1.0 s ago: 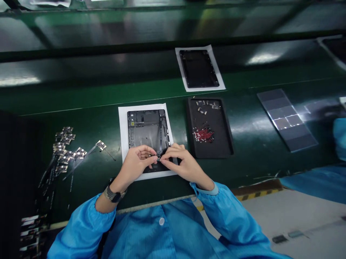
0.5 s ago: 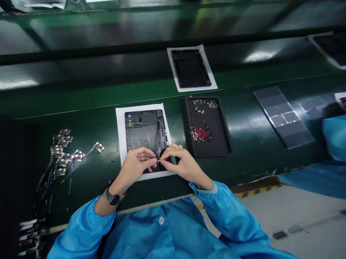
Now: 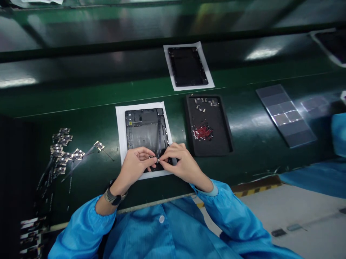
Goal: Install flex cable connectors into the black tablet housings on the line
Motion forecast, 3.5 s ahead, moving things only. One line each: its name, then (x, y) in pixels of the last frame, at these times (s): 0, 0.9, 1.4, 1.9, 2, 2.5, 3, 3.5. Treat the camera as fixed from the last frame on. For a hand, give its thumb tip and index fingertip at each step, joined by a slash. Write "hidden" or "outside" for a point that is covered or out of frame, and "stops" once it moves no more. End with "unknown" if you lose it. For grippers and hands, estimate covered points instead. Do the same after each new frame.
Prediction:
left hand: (159, 159)/(155, 157) (161, 160)/(160, 162) (159, 160)/(159, 161) (159, 159)/(156, 159) (158, 159)/(156, 160) (158, 159)/(156, 161) (160, 161)/(159, 162) (160, 163)/(160, 165)

